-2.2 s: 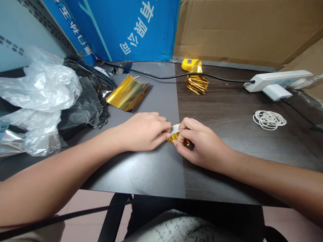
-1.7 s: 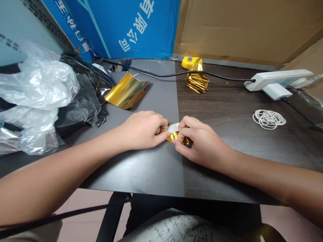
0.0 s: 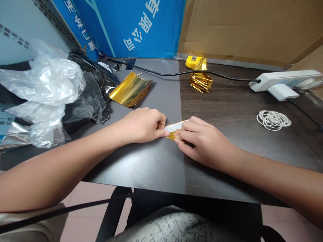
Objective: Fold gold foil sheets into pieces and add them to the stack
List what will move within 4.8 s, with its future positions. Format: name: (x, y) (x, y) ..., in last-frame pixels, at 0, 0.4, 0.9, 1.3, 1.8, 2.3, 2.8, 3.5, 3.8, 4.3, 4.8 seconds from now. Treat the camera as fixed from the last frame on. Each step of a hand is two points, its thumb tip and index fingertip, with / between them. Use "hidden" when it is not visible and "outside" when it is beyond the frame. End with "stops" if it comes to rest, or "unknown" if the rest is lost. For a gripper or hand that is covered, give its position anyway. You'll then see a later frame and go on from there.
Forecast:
gold foil sheet with white backing: (174, 132) (172, 131) (179, 131) (184, 132) (184, 132) (184, 131) (181, 149) (159, 146) (167, 147) (179, 148) (181, 145)
left hand: (166, 134)/(158, 133) (160, 133)/(155, 131) (170, 149)/(172, 148) (173, 155)/(170, 147) (171, 154)/(170, 146) (177, 151)/(173, 143) (180, 183)/(170, 157) (179, 186)/(166, 191) (182, 193)/(165, 198) (177, 156)/(176, 160) (178, 151)/(178, 155)
right hand: (177, 140)/(179, 144) (177, 139)/(180, 145) (182, 140)/(180, 144) (194, 148)/(188, 149) (197, 152)/(193, 150) (190, 143)/(188, 145) (188, 151)/(186, 154) (186, 183)/(187, 182) (185, 188)/(187, 187) (183, 155)/(181, 155) (188, 161)/(184, 162)

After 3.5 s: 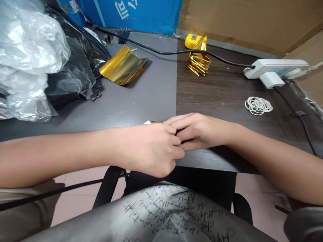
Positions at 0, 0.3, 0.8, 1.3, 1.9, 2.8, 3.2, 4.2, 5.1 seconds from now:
gold foil sheet with white backing: (152, 123) (160, 124) (172, 125) (173, 122) (172, 122) (168, 123) (171, 122) (173, 113) (170, 116)
left hand: (168, 158)/(157, 162) (171, 162)/(155, 167) (169, 132)/(168, 136) (170, 128)/(170, 132) (169, 129)/(167, 131) (165, 128)/(161, 124) (165, 140)/(166, 138) (168, 109)/(171, 111) (169, 116)/(174, 110)
right hand: (175, 153)/(176, 154) (174, 157)/(176, 158) (174, 131)/(172, 132) (179, 136)/(175, 138) (179, 143)/(174, 140) (178, 141)/(171, 138) (179, 143)/(173, 140) (188, 127)/(187, 124) (181, 109)/(177, 107)

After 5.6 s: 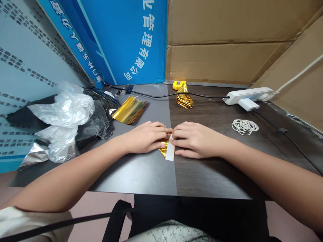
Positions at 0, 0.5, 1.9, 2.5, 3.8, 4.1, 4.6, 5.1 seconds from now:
gold foil sheet with white backing: (168, 148) (162, 182) (160, 159) stops
left hand: (166, 146)/(169, 140) (168, 175)/(167, 168) (163, 168)/(161, 151) (161, 167)/(161, 152) (164, 172)/(165, 153) (166, 171)/(164, 153) (155, 169)/(164, 152) (152, 164)/(161, 155)
right hand: (176, 153)/(173, 145) (169, 195)/(176, 187) (166, 171)/(168, 172) (167, 170)/(168, 171) (167, 185)/(176, 178) (168, 180)/(174, 175) (176, 154)/(170, 154) (181, 163)/(171, 156)

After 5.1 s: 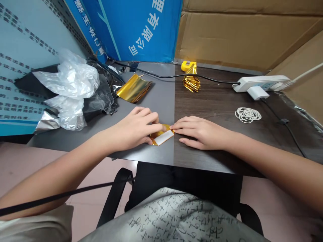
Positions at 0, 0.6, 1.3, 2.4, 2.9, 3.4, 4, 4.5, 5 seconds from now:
gold foil sheet with white backing: (162, 136) (165, 139) (166, 153) (165, 151) (166, 149) (165, 149) (164, 150) (174, 152) (196, 68)
left hand: (153, 139)/(162, 132) (149, 145)/(153, 147) (153, 168)/(154, 160) (154, 155)/(151, 156) (155, 152)/(150, 155) (153, 151)/(146, 157) (158, 158)/(156, 154) (165, 156)/(166, 158) (190, 71)/(191, 73)
right hand: (180, 140)/(171, 134) (184, 149)/(175, 144) (184, 170)/(177, 157) (178, 154)/(180, 155) (178, 151)/(180, 152) (178, 148)/(182, 151) (178, 151)/(176, 150) (184, 149)/(182, 152) (202, 71)/(195, 73)

